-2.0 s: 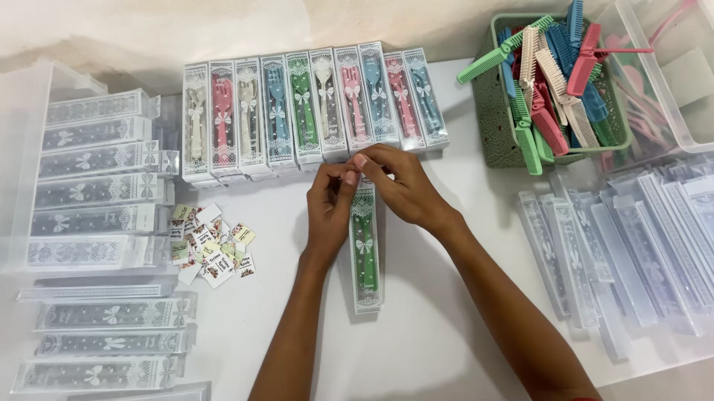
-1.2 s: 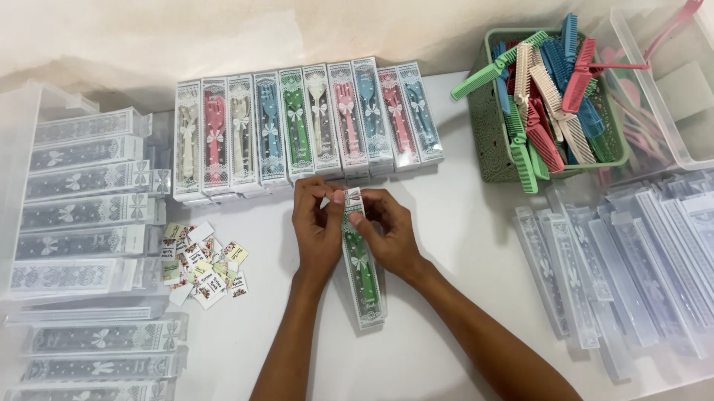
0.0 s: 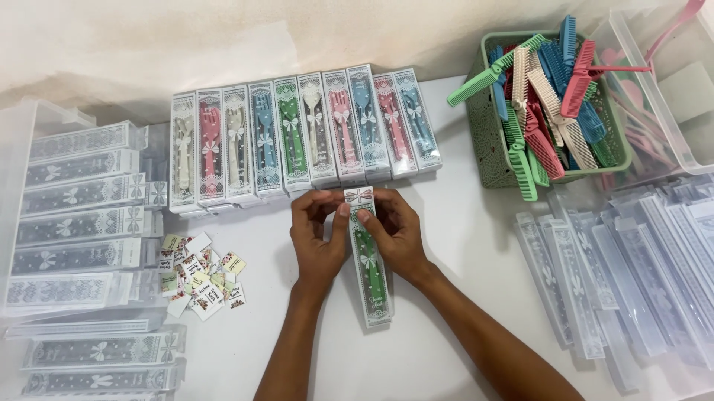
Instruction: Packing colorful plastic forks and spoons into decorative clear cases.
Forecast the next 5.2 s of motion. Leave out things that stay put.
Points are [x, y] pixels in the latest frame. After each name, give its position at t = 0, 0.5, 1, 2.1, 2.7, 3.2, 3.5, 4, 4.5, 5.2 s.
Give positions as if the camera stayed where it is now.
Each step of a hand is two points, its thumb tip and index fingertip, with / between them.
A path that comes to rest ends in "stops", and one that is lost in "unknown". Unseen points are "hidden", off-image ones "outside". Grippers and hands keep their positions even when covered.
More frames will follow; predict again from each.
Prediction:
clear case with green cutlery: [369, 261] [370, 263] [361, 245] [386, 114] [394, 117] stops
clear lace-patterned case for pink cutlery: [69, 291] [69, 291] [69, 291] [69, 291] [69, 291] [69, 291] [69, 291] [69, 291] [96, 257] [310, 264]
left hand: [344, 208]/[327, 191] [349, 207]/[349, 193] [329, 201]/[323, 197] [299, 196]/[319, 195] [304, 197]/[322, 200] [201, 119]/[197, 125] [129, 259]/[129, 246] [118, 282]/[124, 261] [138, 208]/[128, 200] [313, 145]/[313, 143]
right hand: [362, 216]/[363, 197] [363, 214]/[365, 197] [348, 230]/[356, 193] [385, 117]/[387, 114] [380, 205]/[377, 198] [379, 205]/[375, 198] [380, 203]/[376, 197] [381, 200]/[378, 194] stops

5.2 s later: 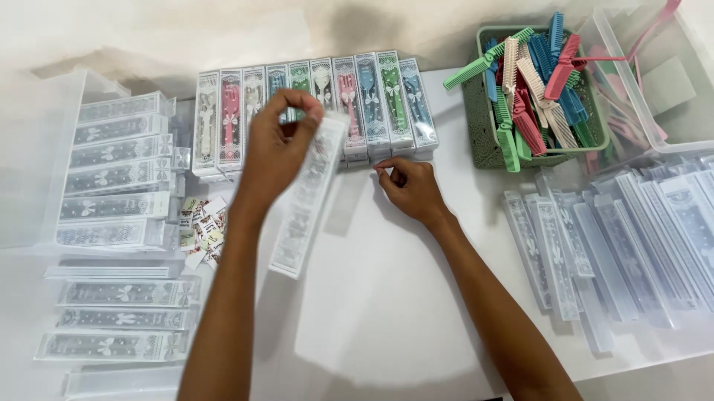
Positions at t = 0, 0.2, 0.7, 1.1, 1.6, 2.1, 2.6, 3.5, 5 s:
clear lace-patterned case for pink cutlery: [309, 195] [346, 229] [359, 233] [368, 224] [374, 229] [373, 229] [364, 223] [358, 235] [352, 230]
left hand: [318, 113]/[318, 112] [348, 158]/[349, 156] [355, 179]/[354, 176] [352, 178]/[357, 178] [345, 177]/[363, 186] [357, 182]/[365, 175] [350, 178]/[362, 165] [340, 174]/[360, 170] [342, 174]/[363, 174]
right hand: [382, 174]/[380, 169] [381, 171]/[379, 166] [379, 178]/[372, 170] [370, 176]/[367, 172] [368, 178]/[363, 174] [371, 178]/[365, 171] [383, 180]/[369, 161] [505, 55]/[505, 50] [639, 68]/[659, 44]

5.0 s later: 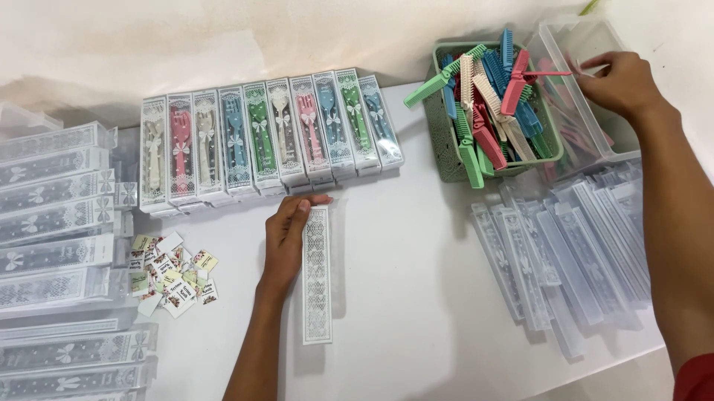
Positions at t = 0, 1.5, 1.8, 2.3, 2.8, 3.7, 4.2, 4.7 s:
pink plastic fork and spoon: hidden [596, 76] [585, 78] [581, 77] [604, 69] [586, 50] [589, 41] [499, 103]
right hand: [580, 82]/[596, 59] [583, 96]/[601, 103] [579, 101]/[597, 102] [579, 99]/[594, 100] [600, 79]/[597, 98] [576, 74]/[603, 70] [588, 69]/[615, 61] unknown

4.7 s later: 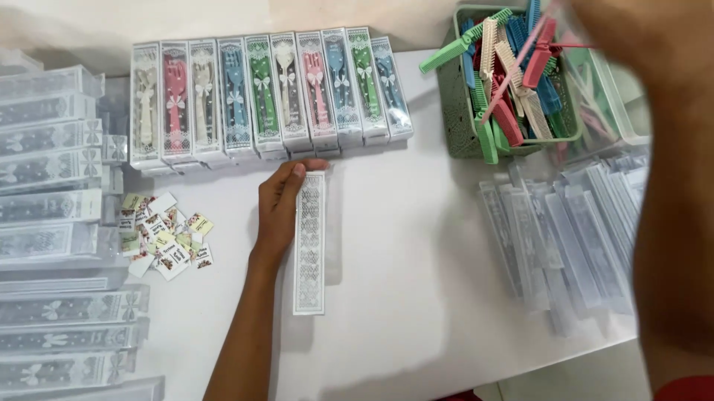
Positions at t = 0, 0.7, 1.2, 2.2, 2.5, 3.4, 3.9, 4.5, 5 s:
clear lace-patterned case for pink cutlery: [309, 243] [310, 246] [310, 247] [311, 249] [311, 250] [312, 250] [311, 250] [320, 248] [336, 246]
pink plastic fork and spoon: [519, 77] [344, 186] [358, 198] [357, 201] [354, 198] [358, 192] [362, 195] [363, 144] [379, 112]
pink plastic chopstick: hidden hidden [388, 217] [376, 182] [371, 176] stops
left hand: [302, 168]/[324, 166] [282, 172]/[305, 166] [285, 172]/[308, 168] [290, 173]/[313, 170] [290, 173]/[312, 172] [292, 174]/[314, 172] [293, 174]/[316, 172] [300, 174]/[322, 171] [327, 178]/[346, 175]

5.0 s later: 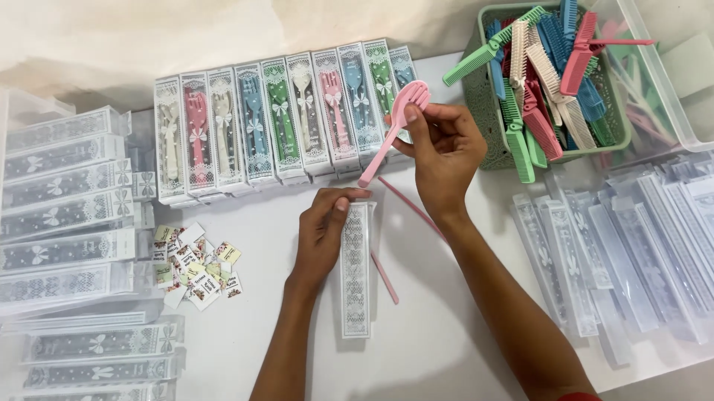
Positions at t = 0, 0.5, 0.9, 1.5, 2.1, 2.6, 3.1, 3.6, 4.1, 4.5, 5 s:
pink plastic fork and spoon: [395, 129] [360, 165] [344, 200] [350, 245] [345, 246] [346, 250] [346, 254] [351, 257] stops
pink plastic chopstick: [382, 272] [382, 272] [382, 272] [382, 272] [382, 272] [387, 265] [358, 216] [385, 151] [367, 151] [352, 157] [342, 172]
pink plastic chopstick: [413, 208] hidden hidden hidden [412, 216] [393, 251] [368, 200] [396, 127] [378, 132] [362, 141] [353, 155]
left hand: [344, 199]/[363, 194] [345, 201]/[361, 197] [332, 196]/[347, 188] [332, 195]/[346, 185] [321, 193]/[339, 187] [320, 192]/[339, 188] [325, 194]/[343, 189] [333, 198]/[353, 191] [338, 199]/[355, 194] stops
right hand: [413, 112]/[417, 113] [365, 146]/[369, 110] [347, 168]/[339, 149] [344, 172]/[352, 191] [395, 206]/[403, 197] [365, 232]/[375, 225] [368, 207]/[377, 195] [398, 106]/[407, 83] [384, 106]/[387, 88] [363, 125]/[369, 102] [351, 146]/[370, 94]

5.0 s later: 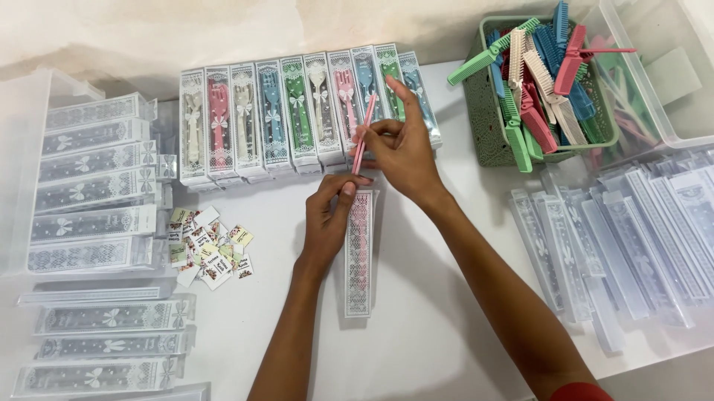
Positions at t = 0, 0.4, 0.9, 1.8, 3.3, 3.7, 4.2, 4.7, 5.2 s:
clear lace-patterned case for pink cutlery: [358, 253] [357, 249] [357, 249] [377, 233] [379, 234] [368, 231] [366, 185] [437, 128] [421, 108]
pink plastic fork and spoon: [359, 242] [358, 239] [357, 240] [375, 225] [377, 225] [364, 223] [360, 183] [434, 120] [418, 95]
pink plastic chopstick: [363, 138] [349, 184] hidden hidden hidden hidden hidden hidden hidden
pink plastic chopstick: [366, 138] [354, 183] hidden hidden hidden hidden hidden hidden hidden
left hand: [353, 183]/[366, 181] [349, 182]/[361, 177] [348, 181]/[363, 179] [348, 182]/[344, 159] [363, 186]/[364, 174] [340, 182]/[336, 180] [322, 177]/[328, 170] [342, 175]/[347, 166] [343, 174]/[347, 178]
right hand: [364, 130]/[383, 84] [348, 153]/[344, 140] [367, 154]/[351, 161] [369, 191]/[366, 172] [377, 184]/[374, 174] [351, 215]/[357, 177] [370, 204]/[361, 167] [445, 115]/[449, 108] [426, 101]/[425, 93]

